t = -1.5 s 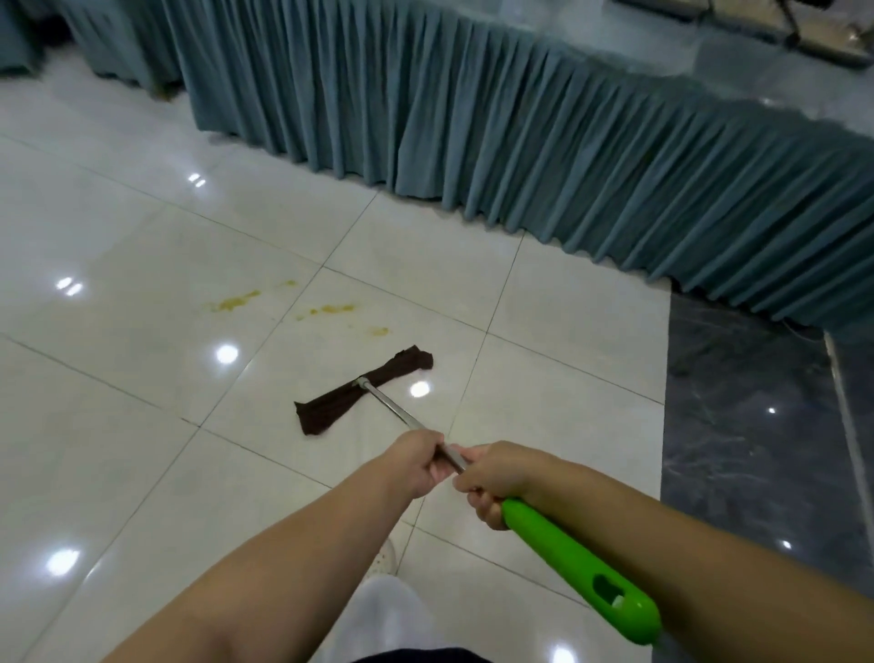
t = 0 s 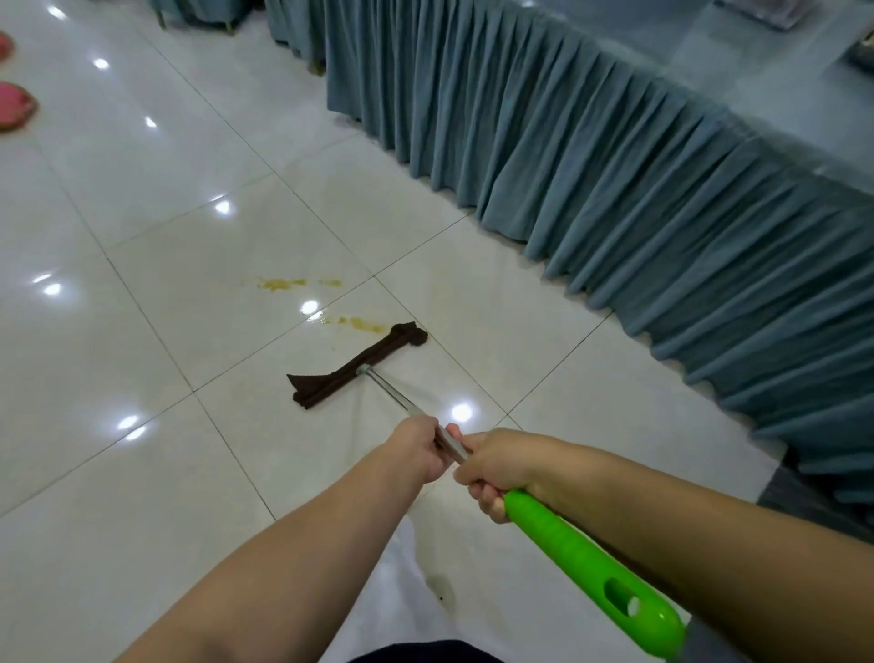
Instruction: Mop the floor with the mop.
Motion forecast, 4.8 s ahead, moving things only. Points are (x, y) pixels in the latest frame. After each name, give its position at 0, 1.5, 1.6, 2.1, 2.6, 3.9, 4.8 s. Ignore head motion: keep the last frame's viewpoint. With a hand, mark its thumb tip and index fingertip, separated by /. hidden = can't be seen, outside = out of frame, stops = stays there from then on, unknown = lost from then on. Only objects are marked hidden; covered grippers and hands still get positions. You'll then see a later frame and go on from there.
mop with green grip and dark cloth head: (418, 413) (354, 205) (372, 200) (460, 181) (409, 158) (168, 107) (286, 204)
left hand: (436, 425)/(445, 427) (368, 225)/(373, 227) (391, 226)/(398, 220) (479, 206)/(485, 196) (433, 172)/(434, 170) (195, 129)/(193, 119) (306, 215)/(308, 208)
right hand: (467, 475)/(444, 451) (388, 212)/(375, 209) (416, 207)/(398, 205) (524, 173)/(501, 183) (465, 144)/(435, 143) (202, 99)/(191, 100) (343, 192)/(315, 198)

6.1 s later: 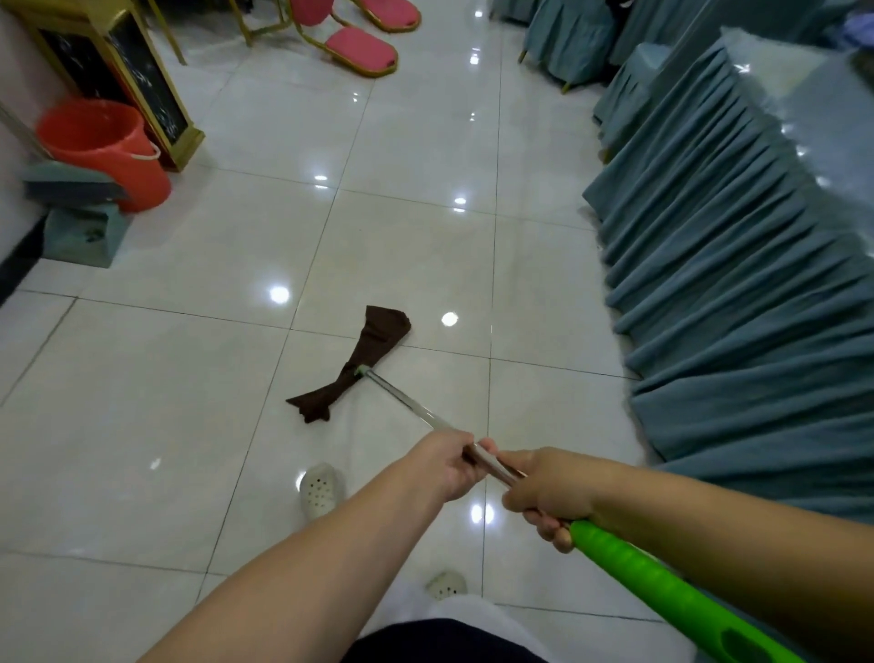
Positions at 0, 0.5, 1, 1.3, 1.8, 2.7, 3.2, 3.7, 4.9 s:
mop with green grip and dark cloth head: (440, 424) (324, 322) (248, 235) (252, 222) (228, 283) (118, 357) (30, 218) (55, 147) (172, 15)
left hand: (472, 440)/(479, 441) (352, 331)/(363, 340) (269, 261)/(259, 252) (271, 243)/(266, 241) (264, 320)/(262, 313) (161, 382)/(148, 383) (64, 237)/(70, 246) (87, 172)/(81, 178) (191, 49)/(183, 45)
right hand: (513, 499)/(484, 445) (350, 346)/(340, 334) (253, 270)/(245, 255) (257, 244)/(251, 235) (240, 327)/(231, 311) (113, 421)/(99, 405) outside/(5, 235) (10, 161)/(17, 154) (146, 13)/(150, 7)

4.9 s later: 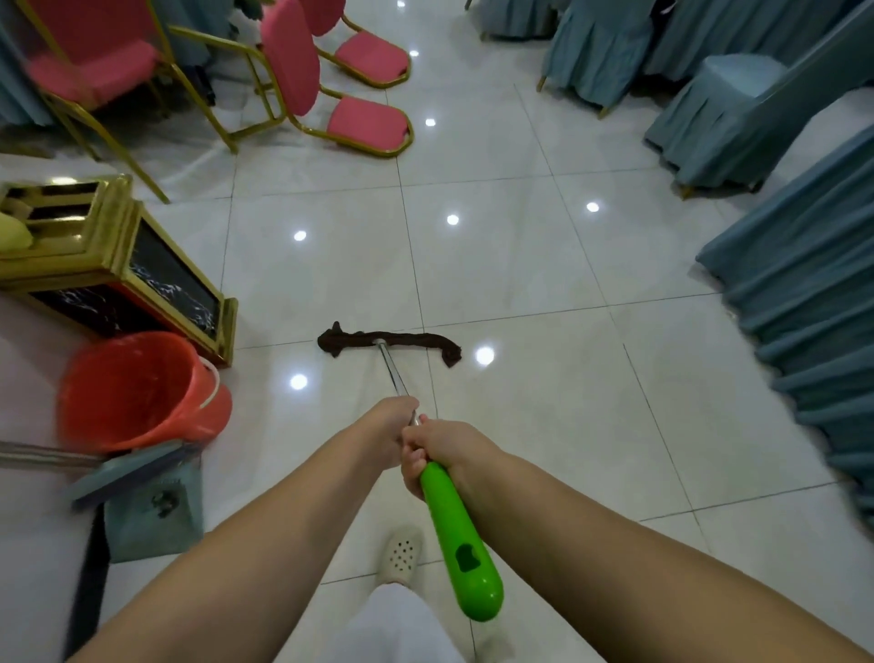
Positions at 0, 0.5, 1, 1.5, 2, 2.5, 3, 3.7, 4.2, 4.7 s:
mop with green grip and dark cloth head: (403, 392) (435, 346) (617, 465) (792, 588) (728, 457) (688, 311) (642, 271) (728, 313) (813, 334) (854, 424)
left hand: (418, 411)/(423, 427) (447, 368)/(458, 376) (624, 479)/(637, 498) (803, 619)/(826, 635) (734, 481)/(741, 489) (692, 337)/(701, 339) (648, 291)/(655, 293) (735, 327)/(749, 330) (825, 350)/(839, 360) (839, 434)/(860, 450)
right hand: (399, 443)/(399, 426) (453, 396)/(440, 380) (684, 548)/(679, 518) outside (827, 547)/(782, 498) (768, 354)/(747, 326) (723, 292)/(689, 282) (847, 325)/(793, 313) outside outside

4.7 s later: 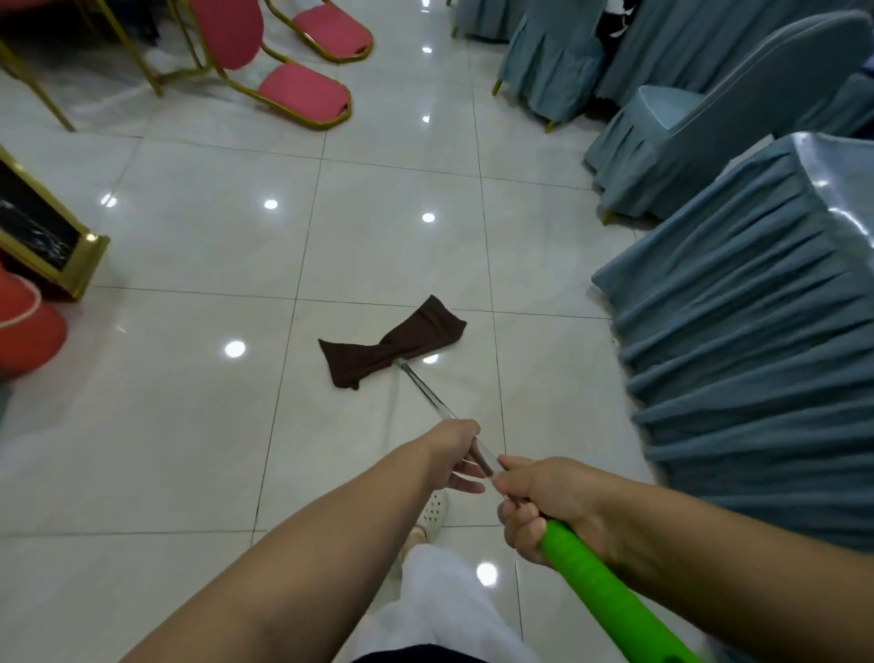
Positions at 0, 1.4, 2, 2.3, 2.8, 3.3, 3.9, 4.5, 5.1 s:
mop with green grip and dark cloth head: (449, 416) outside outside outside outside outside outside outside hidden
left hand: (475, 433)/(485, 452) outside outside outside outside outside outside outside outside
right hand: (498, 491)/(486, 474) outside outside outside outside outside outside outside unknown

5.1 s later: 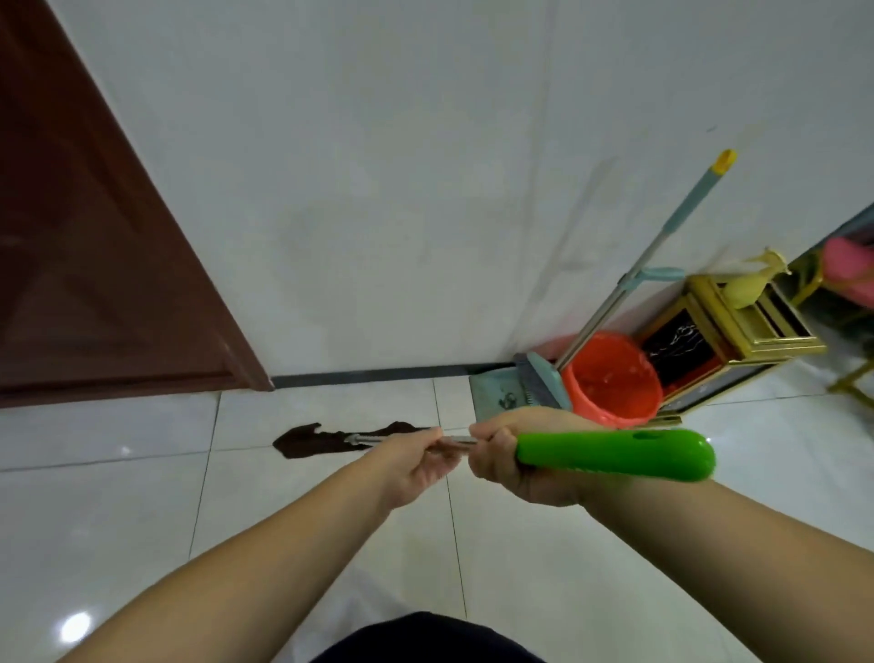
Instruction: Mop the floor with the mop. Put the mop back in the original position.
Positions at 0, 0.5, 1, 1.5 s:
mop with green grip and dark cloth head: (448, 443) (347, 261) (296, 196) (289, 160)
left hand: (441, 430)/(453, 437) (350, 293)/(353, 300) (309, 225)/(318, 237) (300, 191)/(302, 203)
right hand: (467, 433)/(455, 445) (355, 215)/(336, 236) (277, 152)/(270, 145) (272, 112)/(273, 115)

